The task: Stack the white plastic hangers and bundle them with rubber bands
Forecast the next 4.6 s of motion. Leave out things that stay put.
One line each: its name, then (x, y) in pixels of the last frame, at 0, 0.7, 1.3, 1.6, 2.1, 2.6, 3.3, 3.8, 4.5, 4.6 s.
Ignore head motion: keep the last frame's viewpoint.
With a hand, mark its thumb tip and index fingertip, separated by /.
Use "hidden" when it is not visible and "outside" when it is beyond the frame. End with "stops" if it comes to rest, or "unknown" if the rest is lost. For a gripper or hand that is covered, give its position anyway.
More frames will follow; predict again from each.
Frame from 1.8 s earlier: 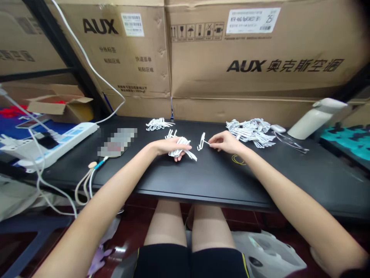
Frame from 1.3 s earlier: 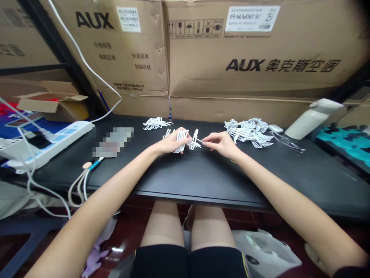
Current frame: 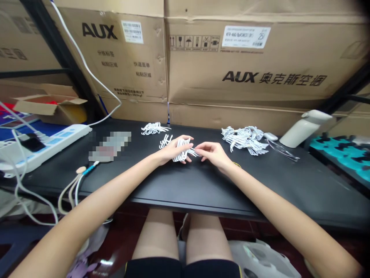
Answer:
stack of white plastic hangers: (183, 150) (181, 150) (183, 151) (183, 152) (181, 153) (169, 142) (159, 135) (168, 139) (176, 146) (176, 146)
white plastic hanger: hidden hidden hidden hidden hidden hidden (172, 141) (194, 148) (187, 144) (187, 144)
left hand: (195, 146)/(193, 141) (195, 147)/(192, 145) (196, 150)/(192, 146) (196, 152)/(193, 149) (196, 151)/(191, 152) (182, 136)/(178, 141) (163, 123)/(163, 126) (178, 132)/(175, 133) (187, 141)/(184, 142) (187, 141)/(184, 141)
right hand: (195, 151)/(195, 151) (192, 154)/(193, 157) (189, 158)/(189, 164) (189, 159)/(187, 164) (188, 161)/(186, 166) (189, 148)/(186, 156) (184, 146)/(180, 147) (204, 151)/(203, 150) (198, 150)/(198, 147) (198, 150)/(198, 147)

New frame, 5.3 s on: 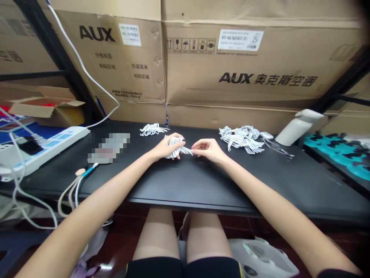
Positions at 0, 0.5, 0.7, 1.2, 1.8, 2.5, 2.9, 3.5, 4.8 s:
stack of white plastic hangers: (175, 147) (175, 149) (176, 149) (163, 136) (157, 134) (162, 136) (173, 143) (177, 146) (177, 147)
white plastic hanger: hidden hidden hidden hidden (165, 142) (187, 140) (194, 136) (191, 140) hidden
left hand: (187, 143)/(185, 140) (187, 145)/(184, 143) (187, 145)/(184, 143) (171, 127)/(168, 127) (162, 125)/(159, 125) (169, 129)/(165, 127) (184, 139)/(182, 137) (188, 146)/(185, 139) (189, 144)/(186, 140)
right hand: (191, 152)/(192, 150) (186, 157)/(186, 155) (187, 156)/(186, 156) (186, 151)/(187, 149) (176, 145)/(175, 147) (195, 142)/(197, 143) (203, 139)/(206, 142) (202, 143)/(204, 145) (195, 148)/(198, 152)

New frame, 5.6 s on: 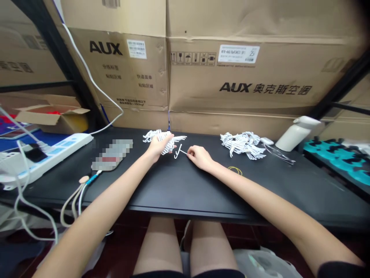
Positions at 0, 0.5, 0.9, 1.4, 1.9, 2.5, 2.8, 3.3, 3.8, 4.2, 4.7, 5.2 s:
stack of white plastic hangers: (166, 144) (171, 146) (174, 148) (180, 153) (182, 153) (183, 153) (183, 154) (187, 158) stops
white plastic hanger: (180, 151) (200, 149) (198, 147) (192, 152) (192, 151) hidden hidden hidden hidden hidden hidden hidden
left hand: (175, 135)/(173, 137) (180, 141)/(178, 138) (185, 146)/(183, 143) (191, 151)/(189, 147) (192, 151)/(189, 147) (193, 149)/(189, 146) (193, 148)/(190, 146) (198, 157)/(196, 151) (198, 156)/(199, 153) (196, 153)/(198, 155) (197, 152)/(198, 152) (196, 149)/(198, 153)
right hand: (189, 155)/(188, 157) (208, 153)/(209, 155) (208, 151)/(207, 153) (202, 155)/(202, 158) (202, 154)/(202, 156) (202, 155)/(201, 158) (199, 156)/(200, 159) (194, 163)/(193, 165) (194, 165)/(195, 165) (194, 165)/(193, 162) (193, 165)/(191, 163) (193, 164)/(195, 169)

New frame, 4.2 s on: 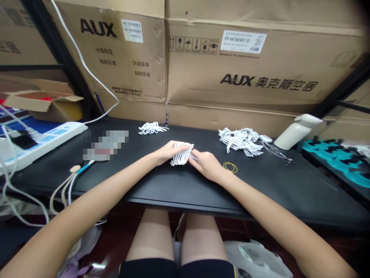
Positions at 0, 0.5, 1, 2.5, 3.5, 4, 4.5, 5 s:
left hand: (191, 147)/(194, 149) (192, 146)/(194, 147) (191, 143)/(194, 147) (188, 138)/(190, 148) (188, 138)/(183, 151) (192, 145)/(193, 147) (191, 160)/(192, 154) (195, 153)/(192, 153)

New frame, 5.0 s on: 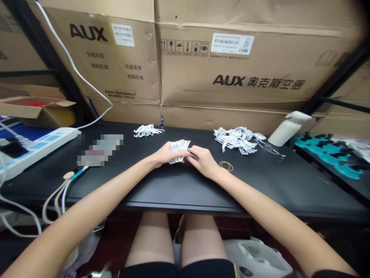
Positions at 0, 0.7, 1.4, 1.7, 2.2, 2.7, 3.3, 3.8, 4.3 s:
stack of white plastic hangers: (179, 151) (177, 150) (181, 154) (182, 156) (185, 161) (183, 161) (182, 160) (184, 159) (185, 157)
left hand: (190, 154)/(187, 154) (183, 140)/(188, 147) (191, 156)/(188, 145) (189, 161)/(189, 144) (190, 168)/(190, 143) (181, 169)/(191, 151) (181, 163)/(185, 159) (183, 161)/(185, 159) (186, 161)/(189, 154)
right hand: (186, 155)/(185, 158) (188, 148)/(186, 149) (188, 151)/(187, 148) (187, 155)/(189, 150) (185, 156)/(182, 152) (185, 156)/(181, 149) (185, 156)/(183, 147) (186, 156)/(187, 151) (186, 153)/(188, 148)

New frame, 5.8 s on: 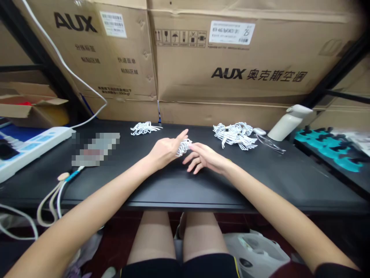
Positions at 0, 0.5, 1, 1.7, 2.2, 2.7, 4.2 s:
left hand: (184, 151)/(187, 134) (188, 158)/(199, 141) (180, 168)/(182, 139) (185, 143)/(177, 134) (182, 140)/(177, 133) (185, 141)/(187, 138) (187, 149)/(192, 144)
right hand: (188, 145)/(188, 148) (185, 158)/(186, 147) (187, 159)/(186, 148) (183, 164)/(182, 143) (183, 162)/(181, 149) (185, 161)/(179, 147) (188, 148)/(191, 144)

